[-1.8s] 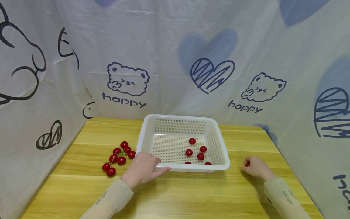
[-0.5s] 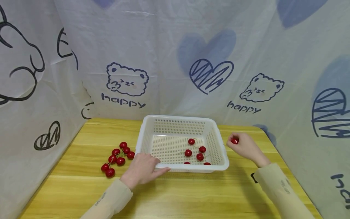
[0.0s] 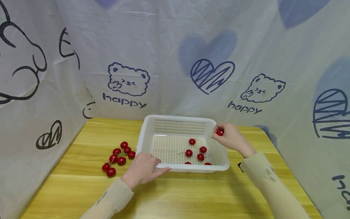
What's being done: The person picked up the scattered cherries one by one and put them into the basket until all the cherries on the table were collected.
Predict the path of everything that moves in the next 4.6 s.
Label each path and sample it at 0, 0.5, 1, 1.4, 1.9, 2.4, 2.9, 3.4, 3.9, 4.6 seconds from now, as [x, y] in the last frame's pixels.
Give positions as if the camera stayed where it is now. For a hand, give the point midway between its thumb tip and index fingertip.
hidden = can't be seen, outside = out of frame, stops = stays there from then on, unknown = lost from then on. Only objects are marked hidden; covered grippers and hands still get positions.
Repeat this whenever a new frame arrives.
red cherry: [220, 132] [203, 127] [191, 127] [188, 130] [187, 134] [175, 141] stops
left hand: [163, 165] [163, 165] [163, 166] [163, 166] [163, 166] [163, 166] [163, 166] [163, 165] [169, 167] [142, 152]
right hand: [211, 134] [199, 130] [190, 130] [186, 134] [185, 138] [184, 138] [189, 140] [198, 154] [201, 168] [202, 171]

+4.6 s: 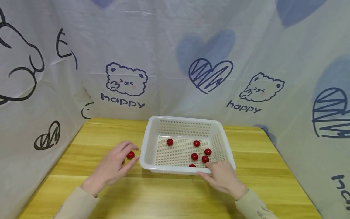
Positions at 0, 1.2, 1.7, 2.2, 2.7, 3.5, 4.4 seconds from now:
red cherry: [109, 172] [109, 172] [114, 174] hidden hidden hidden [126, 151]
left hand: [140, 152] [119, 166] [122, 170] [123, 174] [125, 175] [124, 177] [125, 153]

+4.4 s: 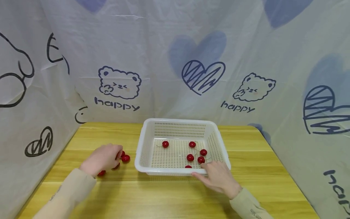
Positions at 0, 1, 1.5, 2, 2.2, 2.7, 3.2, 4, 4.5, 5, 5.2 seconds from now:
red cherry: [119, 155] [152, 127] [170, 125] [176, 134] [177, 138] [157, 161] stops
left hand: [120, 156] [153, 130] [171, 128] [176, 136] [177, 138] [180, 142] [177, 137] [153, 123] [127, 133] [122, 152] [119, 157]
right hand: [197, 172] [197, 171] [196, 171] [196, 171] [196, 171] [197, 171] [196, 171] [196, 171] [191, 171] [184, 170] [185, 171]

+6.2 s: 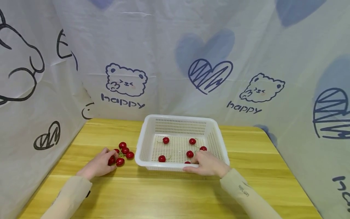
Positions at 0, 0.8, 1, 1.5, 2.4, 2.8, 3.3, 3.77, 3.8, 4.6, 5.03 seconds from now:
red cherry: [112, 161] [114, 160] [114, 160] [113, 161] [112, 156] [113, 152] [114, 143] [124, 135] [125, 134] [154, 129] [164, 130]
left hand: [120, 160] [118, 161] [118, 161] [117, 162] [117, 157] [117, 153] [119, 145] [129, 136] [130, 136] [156, 131] [166, 132]

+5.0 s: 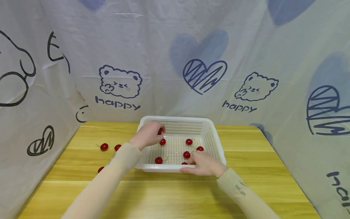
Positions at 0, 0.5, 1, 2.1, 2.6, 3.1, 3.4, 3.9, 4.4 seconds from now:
red cherry: [160, 131] [170, 131] [172, 139] [168, 154] stops
left hand: [162, 133] [170, 134] [171, 141] [163, 137] [148, 128] [129, 125] [118, 130] [114, 141] [114, 146]

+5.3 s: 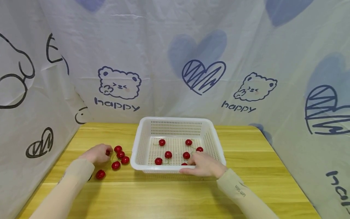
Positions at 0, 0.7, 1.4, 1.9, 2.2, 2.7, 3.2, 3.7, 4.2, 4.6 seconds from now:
red cherry: [108, 153] [108, 154] [106, 149] [112, 140] [119, 134] [136, 129] [153, 130] [166, 134] [172, 136] [173, 138]
left hand: [113, 153] [110, 155] [109, 152] [116, 143] [122, 137] [140, 131] [156, 132] [168, 135] [173, 138] [174, 140]

